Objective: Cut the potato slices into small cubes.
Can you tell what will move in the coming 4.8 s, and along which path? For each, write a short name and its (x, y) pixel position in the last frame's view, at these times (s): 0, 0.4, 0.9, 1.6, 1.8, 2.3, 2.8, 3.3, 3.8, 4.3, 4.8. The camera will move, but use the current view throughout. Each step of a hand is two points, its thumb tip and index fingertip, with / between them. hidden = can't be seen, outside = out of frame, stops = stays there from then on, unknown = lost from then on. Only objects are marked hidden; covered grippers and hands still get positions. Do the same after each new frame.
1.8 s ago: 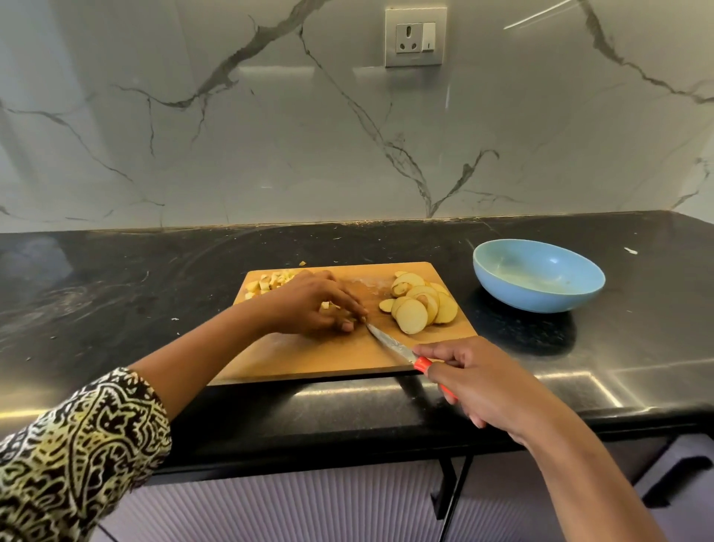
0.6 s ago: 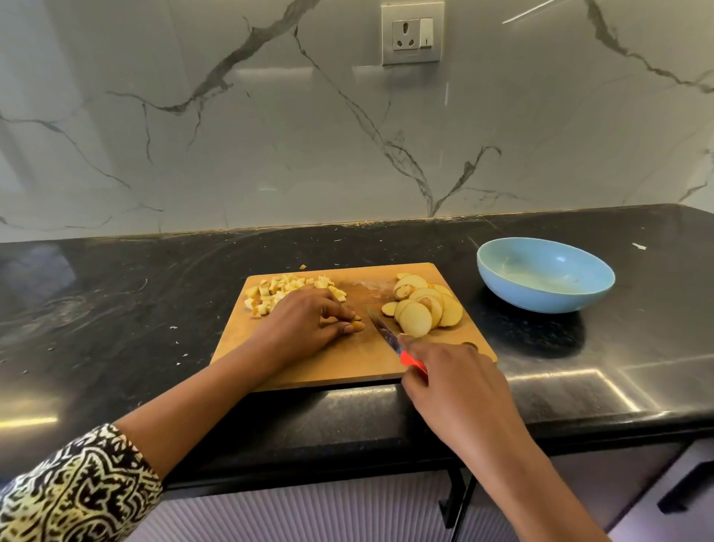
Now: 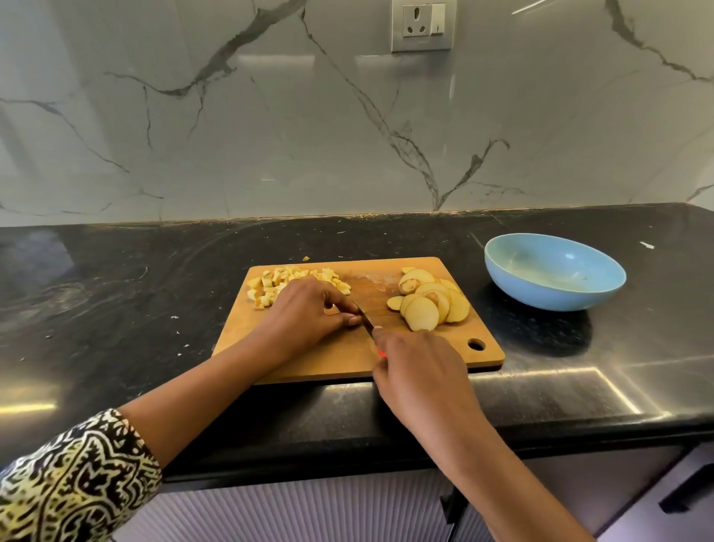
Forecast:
red-handled knife: (376, 339) (398, 347) (404, 309) (425, 299) (437, 295) (436, 299) (458, 290) (461, 292) (423, 300) (398, 340) (393, 337)
small potato slice with skin: (408, 286) (408, 286) (408, 286) (408, 286) (408, 286) (408, 286) (408, 286) (411, 284) (356, 322) stops
left hand: (358, 313)/(360, 302) (350, 306)/(349, 294) (357, 303)/(361, 296) (330, 291)/(332, 282) (341, 278)/(348, 242) (367, 289)/(368, 282) (402, 287)/(404, 264) (412, 288)/(409, 274) (353, 312)/(368, 302) (346, 331)/(355, 327) (346, 334)/(359, 326)
right hand: (371, 336)/(362, 310) (397, 347)/(379, 315) (403, 319)/(400, 282) (426, 304)/(423, 275) (440, 305)/(440, 273) (437, 309)/(439, 277) (457, 299)/(462, 273) (460, 301)/(466, 273) (418, 309)/(421, 277) (402, 338)/(379, 310) (392, 331)/(368, 302)

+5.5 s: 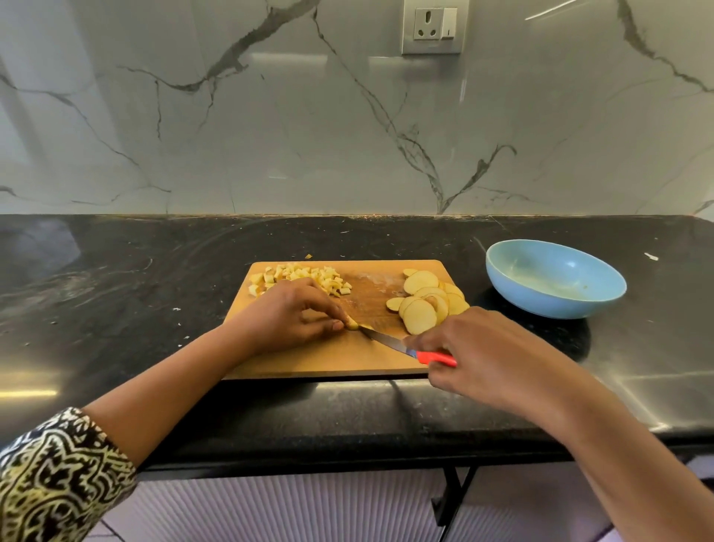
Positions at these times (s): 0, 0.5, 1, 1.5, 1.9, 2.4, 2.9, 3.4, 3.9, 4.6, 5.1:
red-handled knife: (409, 352) (424, 315) (419, 343) (411, 350) (386, 347) (389, 333) (355, 322) (398, 311) (416, 296) (443, 294) (431, 296)
small potato slice with skin: (351, 324) (359, 324) (352, 317) (336, 319) (345, 310) (346, 308) (347, 309) (342, 305) (327, 297) hidden hidden
small potato slice: (395, 304) (395, 304) (395, 304) (395, 304) (395, 304) (395, 304) (395, 304) (395, 304) (395, 304) (396, 305) (345, 309)
left hand: (341, 324)/(350, 318) (350, 331)/(364, 317) (355, 312)/(356, 305) (318, 319)/(347, 304) (343, 311)/(348, 296) (343, 308)/(343, 295) (344, 305)/(341, 296) (334, 290)/(337, 263) (343, 301)/(350, 289) (402, 307)/(401, 295) (347, 315)/(352, 290)
right hand: (416, 352)/(386, 321) (422, 321)/(409, 294) (421, 342)/(404, 317) (412, 348)/(396, 321) (381, 342)/(370, 308) (387, 327)/(374, 291) (351, 336)/(348, 322) (395, 311)/(389, 272) (409, 303)/(410, 269) (440, 302)/(444, 267) (428, 307)/(427, 269)

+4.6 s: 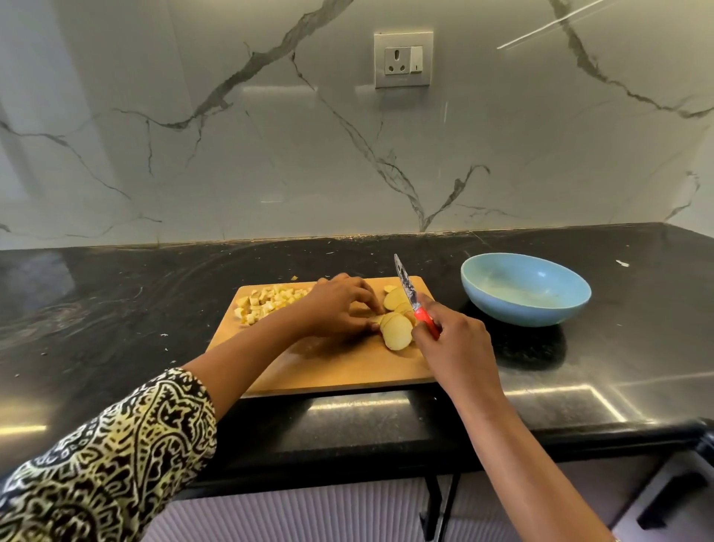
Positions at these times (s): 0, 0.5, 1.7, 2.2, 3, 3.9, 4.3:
red-handled knife: (417, 308) (405, 311) (386, 340) (367, 353) (371, 369) (342, 361) (379, 363)
small potato slice: (376, 321) (325, 327) (328, 336) (321, 338) stops
left hand: (381, 323)/(382, 312) (328, 333)/(333, 309) (330, 340)/(337, 332) (295, 346)/(317, 340) (286, 350)/(319, 345) (284, 346)/(319, 342) (294, 347)/(318, 339)
right hand: (414, 316)/(416, 282) (403, 322)/(400, 286) (384, 344)/(375, 302) (367, 351)/(349, 320) (372, 364)/(346, 345) (334, 358)/(323, 339) (384, 364)/(358, 335)

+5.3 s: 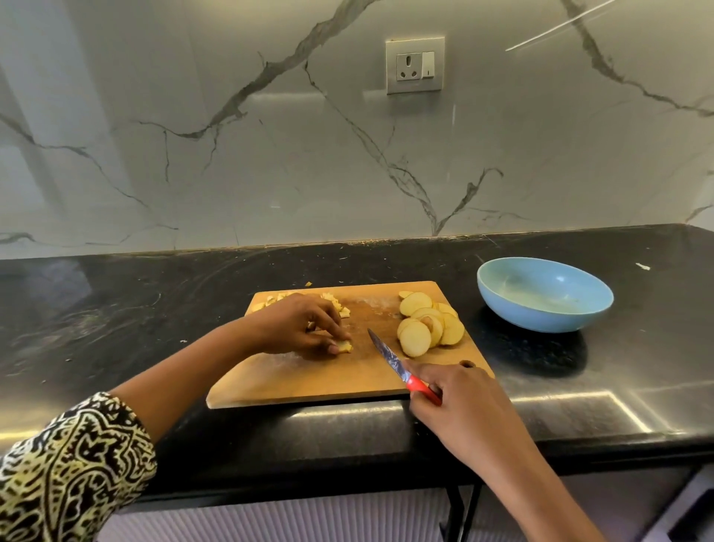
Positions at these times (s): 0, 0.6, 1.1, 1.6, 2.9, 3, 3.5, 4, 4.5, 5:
red-handled knife: (406, 375) (384, 360) (370, 362) (386, 362) (458, 295) (459, 299) (457, 296) (396, 335) (400, 359) (387, 351)
small potato slice: (344, 346) (348, 333) (348, 333) (344, 331) hidden hidden hidden hidden hidden hidden
small potato slice: (406, 295) (406, 295) (406, 295) (406, 295) (406, 295) (406, 295) (396, 280) (350, 342) (361, 340) (361, 339)
left hand: (334, 342)/(347, 335) (343, 331)/(342, 317) (343, 331)/(342, 321) (338, 321)/(340, 309) (384, 293)/(399, 272) (393, 298)/(413, 277) (390, 272)/(395, 269) (344, 317)/(357, 306) (348, 344)/(358, 333) (351, 352)/(360, 344)
right hand: (404, 379)/(389, 348) (376, 356)/(367, 325) (364, 357)/(353, 321) (390, 367)/(371, 334) (455, 303)/(458, 273) (456, 306)/(460, 275) (454, 303)/(459, 270) (397, 342)/(385, 307) (402, 352)/(380, 323) (390, 347)/(374, 336)

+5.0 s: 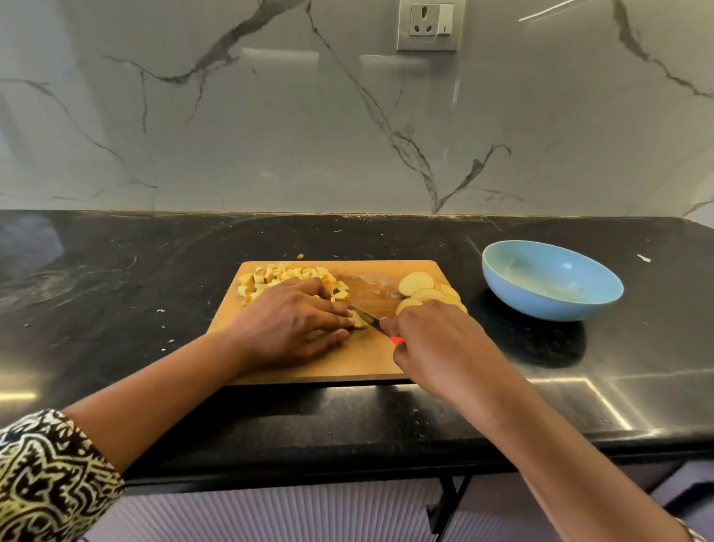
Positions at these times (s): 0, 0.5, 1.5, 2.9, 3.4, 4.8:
red-handled knife: (387, 333) (411, 356) (396, 346) (432, 352) (427, 360) (414, 319)
left hand: (347, 332)/(357, 324) (344, 334)/(354, 327) (335, 332)/(355, 321) (383, 316)/(381, 306) (348, 317)/(365, 306) (360, 309)/(361, 281)
right hand: (391, 329)/(374, 316) (410, 343)/(383, 315) (397, 336)/(373, 300) (432, 360)/(420, 317) (427, 358)/(412, 317) (414, 324)/(404, 287)

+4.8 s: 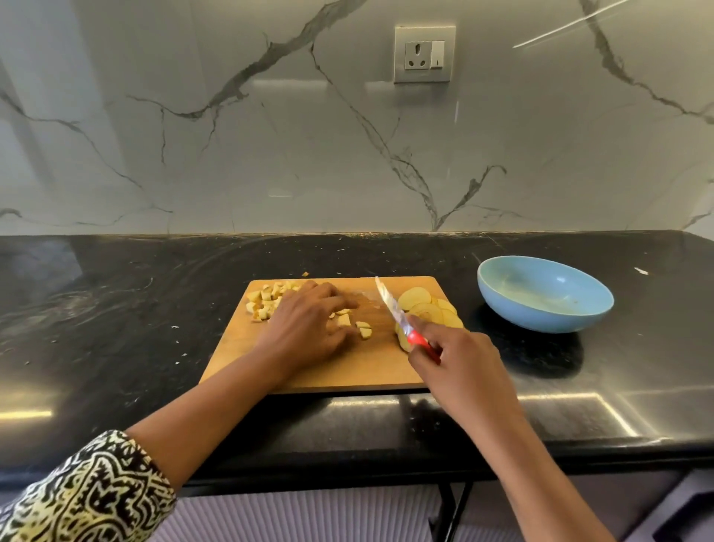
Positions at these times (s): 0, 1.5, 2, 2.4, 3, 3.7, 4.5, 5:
red-handled knife: (409, 331) (475, 300) (458, 305) (397, 351) (403, 345) (391, 339) (397, 345) (395, 358)
large round potato slice: (406, 333) (401, 325) (375, 330) (344, 339) (360, 333) stops
left hand: (360, 323)/(361, 297) (420, 337)/(420, 305) (382, 317)/(378, 313) (340, 320)/(341, 306) (350, 343)/(357, 325) (352, 346)/(361, 332) (353, 347)/(357, 341) (353, 351)/(360, 339)
right hand: (409, 335)/(399, 301) (472, 306)/(482, 277) (454, 315)/(459, 280) (396, 349)/(381, 314) (409, 334)/(385, 308) (397, 330)/(377, 318) (399, 337)/(375, 309) (398, 352)/(371, 330)

